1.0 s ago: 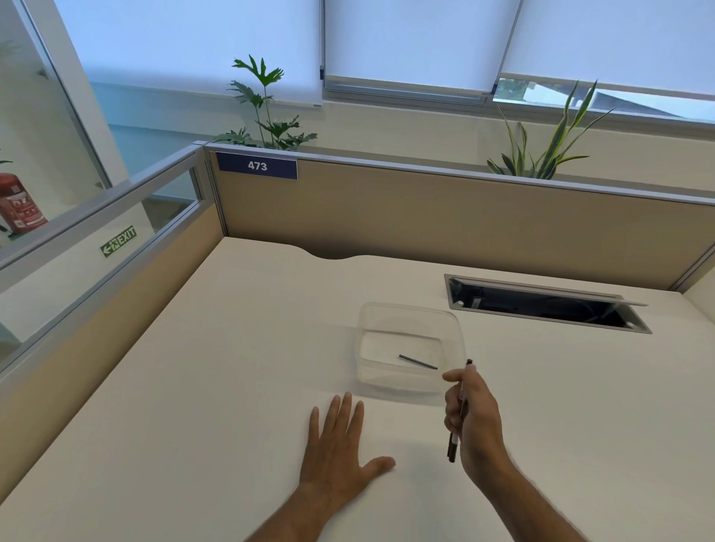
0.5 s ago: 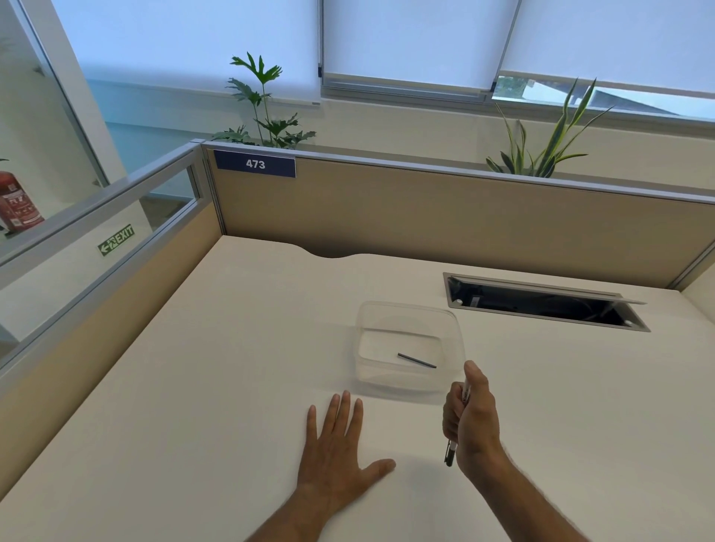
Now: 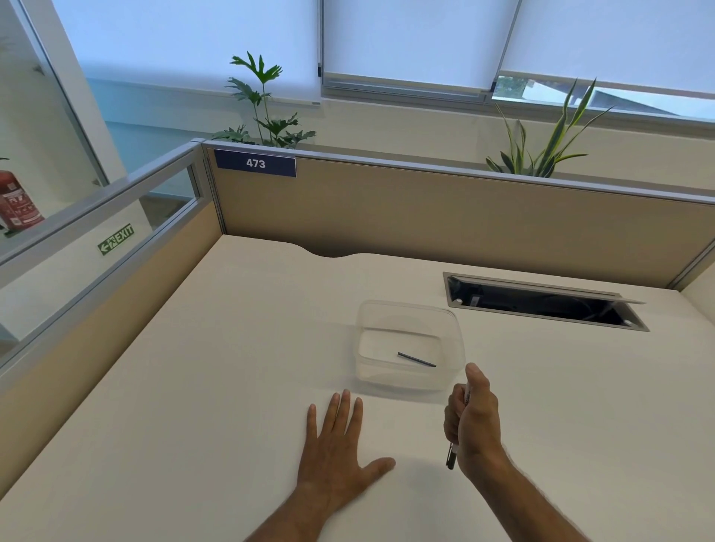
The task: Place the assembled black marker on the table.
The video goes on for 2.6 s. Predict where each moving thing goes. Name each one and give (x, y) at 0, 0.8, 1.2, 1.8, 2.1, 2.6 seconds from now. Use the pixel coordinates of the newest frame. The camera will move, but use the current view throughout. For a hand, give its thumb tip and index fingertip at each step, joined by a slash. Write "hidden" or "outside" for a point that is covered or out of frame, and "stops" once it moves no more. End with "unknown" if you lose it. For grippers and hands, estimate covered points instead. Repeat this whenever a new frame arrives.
black and white marker: (458, 426) (432, 410) (442, 436) (443, 434) (432, 447) (428, 452)
right hand: (469, 367)/(477, 412) (443, 433)/(453, 433) (445, 448)/(433, 449) (440, 439)/(443, 441) (430, 449)/(429, 459) (425, 448)/(433, 467)

